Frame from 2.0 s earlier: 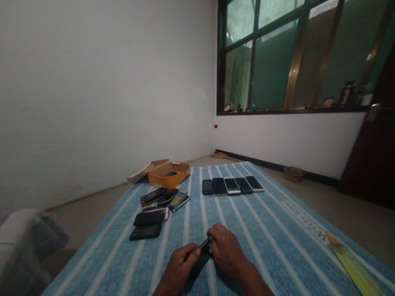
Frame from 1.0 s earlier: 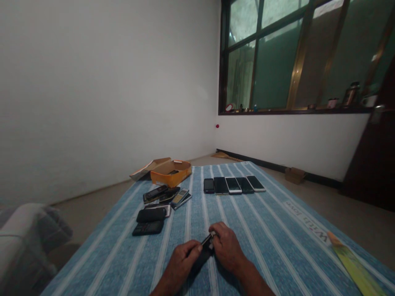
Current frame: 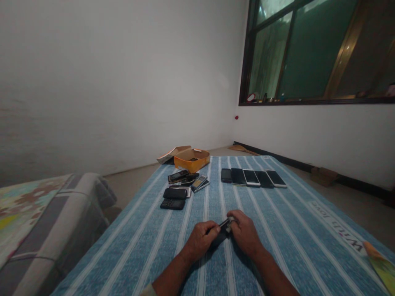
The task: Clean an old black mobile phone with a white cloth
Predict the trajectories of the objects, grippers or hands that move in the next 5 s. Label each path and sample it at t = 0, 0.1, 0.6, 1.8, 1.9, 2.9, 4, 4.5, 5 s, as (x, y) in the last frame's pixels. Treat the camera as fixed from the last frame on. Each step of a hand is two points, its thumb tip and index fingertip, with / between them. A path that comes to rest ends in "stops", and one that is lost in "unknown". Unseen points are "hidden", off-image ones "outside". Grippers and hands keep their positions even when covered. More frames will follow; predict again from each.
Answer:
small white cloth: (230, 224) (230, 224) (231, 222) (221, 217) (223, 217) (221, 217) (215, 222) (222, 225) (213, 224)
left hand: (220, 228)/(219, 240) (220, 228)/(220, 240) (221, 227)/(225, 234) (221, 231)/(226, 229) (222, 231)/(227, 226) (215, 233)/(223, 226) (217, 236)/(224, 217) (214, 239)/(221, 217) (216, 239)/(222, 215)
right hand: (234, 223)/(225, 219) (235, 223)/(226, 218) (236, 222)/(226, 218) (225, 232)/(214, 230) (226, 231)/(215, 229) (224, 232)/(212, 225) (219, 238)/(207, 236) (226, 233)/(215, 228) (218, 240)/(205, 236)

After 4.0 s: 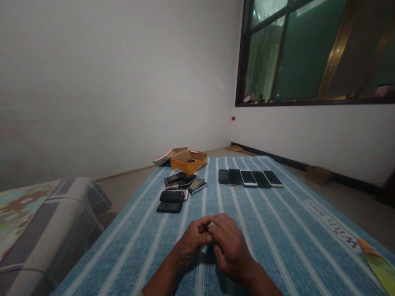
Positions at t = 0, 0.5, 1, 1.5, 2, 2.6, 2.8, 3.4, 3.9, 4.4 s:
old black mobile phone: hidden (214, 235) (213, 237) (212, 237) (210, 241) (219, 232) (221, 231) (226, 230) (223, 234) (222, 235)
small white cloth: (212, 225) (220, 227) (210, 227) (215, 226) (213, 227) (206, 230) (204, 233) hidden hidden hidden
left hand: (215, 239)/(222, 219) (211, 242)/(219, 220) (214, 242)/(220, 217) (210, 243)/(218, 221) (207, 239)/(216, 232) (209, 244)/(214, 231) (208, 248)/(215, 234) (213, 239)/(212, 240) (214, 239)/(216, 237) (217, 236)/(219, 237)
right hand: (217, 242)/(205, 239) (224, 236)/(213, 230) (216, 243)/(203, 240) (220, 239)/(205, 232) (219, 241)/(204, 230) (209, 244)/(198, 241) (206, 245)/(197, 243) (213, 242)/(204, 235) (221, 240)/(214, 238) (218, 239)/(212, 236)

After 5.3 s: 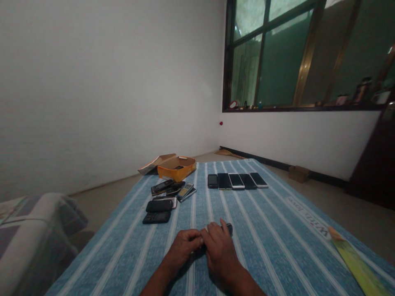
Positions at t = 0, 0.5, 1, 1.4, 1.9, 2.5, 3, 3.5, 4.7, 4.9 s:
old black mobile phone: (212, 237) (214, 245) (211, 247) (208, 241) (212, 237) (212, 238) (212, 238) (210, 236) (206, 238) (206, 238)
small white cloth: (206, 229) hidden hidden hidden hidden hidden (225, 229) (222, 222) (207, 227) (212, 229)
left hand: (207, 239)/(207, 244) (209, 245)/(208, 248) (209, 246)/(208, 249) (208, 239)/(206, 244) (207, 237)/(206, 242) (207, 237)/(205, 243) (206, 240)/(207, 241) (207, 243)/(210, 235) stops
right hand: (209, 245)/(199, 239) (221, 244)/(210, 236) (227, 242)/(217, 234) (216, 246)/(204, 235) (227, 236)/(218, 224) (229, 234)/(219, 222) (229, 233)/(219, 218) (226, 234)/(213, 222) (213, 245)/(201, 230) (218, 241)/(207, 225)

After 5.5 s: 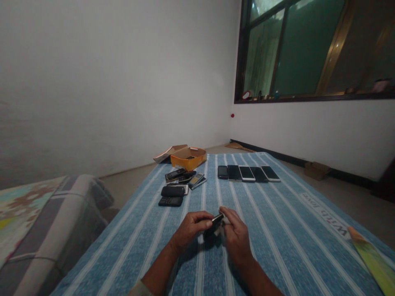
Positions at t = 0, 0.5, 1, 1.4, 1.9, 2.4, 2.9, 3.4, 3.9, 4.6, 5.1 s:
small white cloth: (220, 225) (221, 227) (227, 221) (220, 220) hidden hidden hidden hidden hidden (212, 235) (211, 233)
left hand: (213, 223)/(218, 222) (213, 227)/(218, 223) (215, 229)/(222, 218) (211, 228)/(217, 218) (210, 233)/(213, 236) (212, 233)/(216, 230) stops
right hand: (227, 225)/(218, 210) (225, 224)/(218, 212) (230, 227)/(220, 215) (225, 226)/(214, 214) (210, 232)/(203, 230) (213, 231)/(205, 226) (217, 235)/(207, 223) (232, 224)/(222, 212) (218, 234)/(206, 223) (213, 233)/(209, 236) (212, 228)/(208, 229)

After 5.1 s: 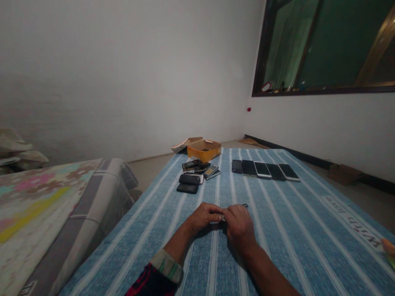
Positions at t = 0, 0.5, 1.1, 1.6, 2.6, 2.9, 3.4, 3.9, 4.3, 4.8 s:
small white cloth: (224, 219) (222, 222) (220, 227) (224, 222) (227, 220) (236, 214) (232, 210) (223, 213) (229, 208) (221, 213)
right hand: (226, 214)/(222, 216) (222, 216)/(215, 214) (225, 220)/(213, 211) (230, 217)/(216, 210) (235, 218)/(223, 210) (242, 213)/(232, 205) (240, 207)/(232, 200) (225, 216)/(219, 206) (234, 215)/(223, 205) (228, 219)/(217, 207)

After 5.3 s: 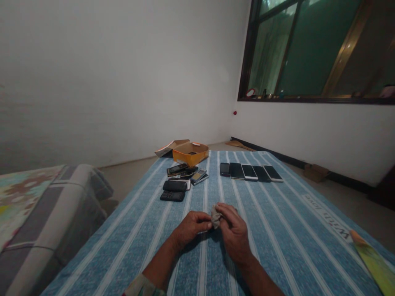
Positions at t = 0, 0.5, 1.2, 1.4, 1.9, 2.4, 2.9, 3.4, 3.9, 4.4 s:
old black mobile phone: (221, 219) (221, 218) (218, 220) (219, 218) (217, 221) (220, 218) (221, 218) (210, 233) (216, 227) hidden
small white cloth: (216, 217) (213, 219) (213, 216) (212, 214) (223, 212) (233, 211) (232, 210) (212, 221) (218, 217) hidden
left hand: (213, 227)/(216, 226) (214, 226)/(215, 228) (214, 224)/(214, 228) (214, 224)/(215, 225) (215, 223)/(217, 221) (215, 224)/(217, 220) (215, 228)/(222, 220) (211, 229)/(215, 229) (215, 223)/(213, 230) (218, 227)/(218, 232)
right hand: (224, 219)/(215, 209) (221, 224)/(208, 214) (212, 222)/(206, 218) (212, 227)/(205, 219) (230, 216)/(221, 212) (236, 211)/(227, 206) (236, 212)/(226, 207) (216, 223)/(207, 220) (224, 220)/(215, 216) (220, 230)/(214, 222)

